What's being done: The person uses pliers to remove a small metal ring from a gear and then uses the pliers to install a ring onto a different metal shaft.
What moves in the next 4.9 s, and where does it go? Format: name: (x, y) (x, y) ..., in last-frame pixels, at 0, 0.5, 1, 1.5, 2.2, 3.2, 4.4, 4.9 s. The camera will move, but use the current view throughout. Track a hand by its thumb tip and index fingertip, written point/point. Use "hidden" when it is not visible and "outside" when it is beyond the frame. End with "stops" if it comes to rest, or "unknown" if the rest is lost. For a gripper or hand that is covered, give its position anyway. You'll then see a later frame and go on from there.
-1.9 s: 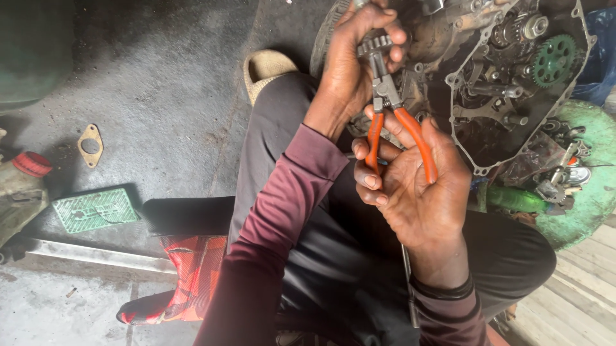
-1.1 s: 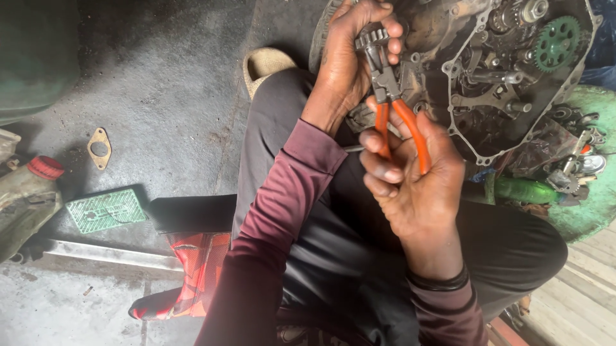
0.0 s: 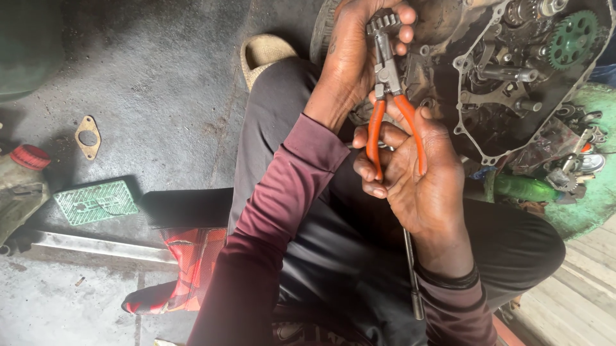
left hand: outside/(400, 6) (381, 3)/(400, 10) outside/(404, 18) (381, 4)/(400, 14) (390, 2)/(406, 16) (384, 6)/(403, 17) outside/(404, 24) outside/(400, 20)
right hand: (434, 109)/(373, 101) (430, 106)/(368, 102) (431, 107)/(368, 100) (430, 104)/(372, 100) (435, 105)/(378, 101) (450, 101)/(377, 101) (428, 106)/(380, 101) (442, 107)/(386, 108)

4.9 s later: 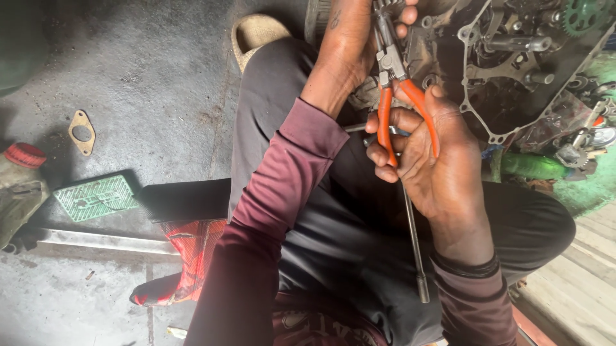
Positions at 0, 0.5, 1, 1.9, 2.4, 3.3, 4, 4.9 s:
left hand: outside outside outside outside/(399, 3) outside/(404, 3) outside/(414, 6) outside/(413, 12) outside/(408, 14)
right hand: (449, 87)/(388, 90) (448, 82)/(388, 90) (452, 84)/(394, 84) (431, 82)/(388, 82) (431, 88)/(397, 91) (444, 95)/(399, 92) (439, 90)/(390, 98) (429, 79)/(389, 95)

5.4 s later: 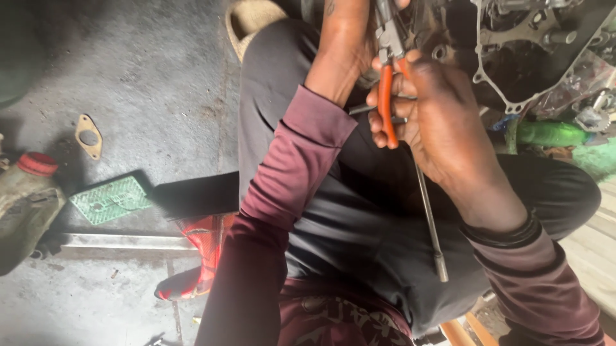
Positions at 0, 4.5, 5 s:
right hand: (418, 52)/(378, 70) (407, 40)/(378, 61) (406, 41)/(381, 66)

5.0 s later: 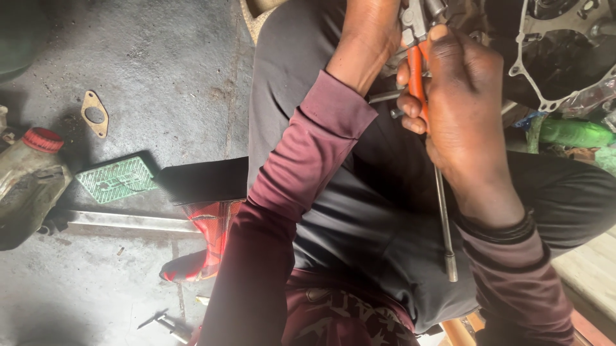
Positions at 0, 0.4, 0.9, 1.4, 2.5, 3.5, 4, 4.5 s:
orange-handled circlip pliers: (419, 39) (406, 40) (399, 37) (394, 13) (413, 75) (426, 68) (425, 70) (431, 70)
right hand: (440, 27)/(408, 54) (433, 29)/(410, 47) (424, 34)/(404, 43) (397, 25)/(402, 23) (457, 70)/(412, 66) (471, 65)/(426, 74) (470, 66)/(419, 75) (468, 62)/(447, 62)

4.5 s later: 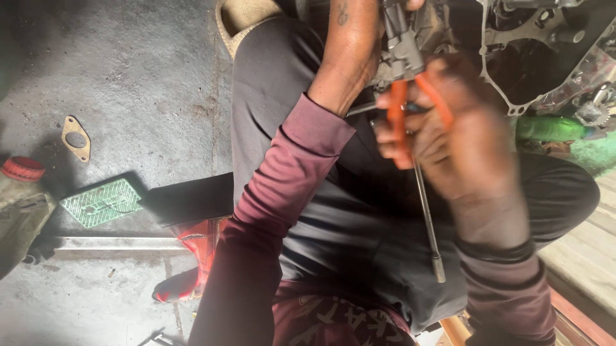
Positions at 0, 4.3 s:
left hand: outside outside/(414, 12)
right hand: (443, 66)/(424, 66) (448, 60)/(388, 96)

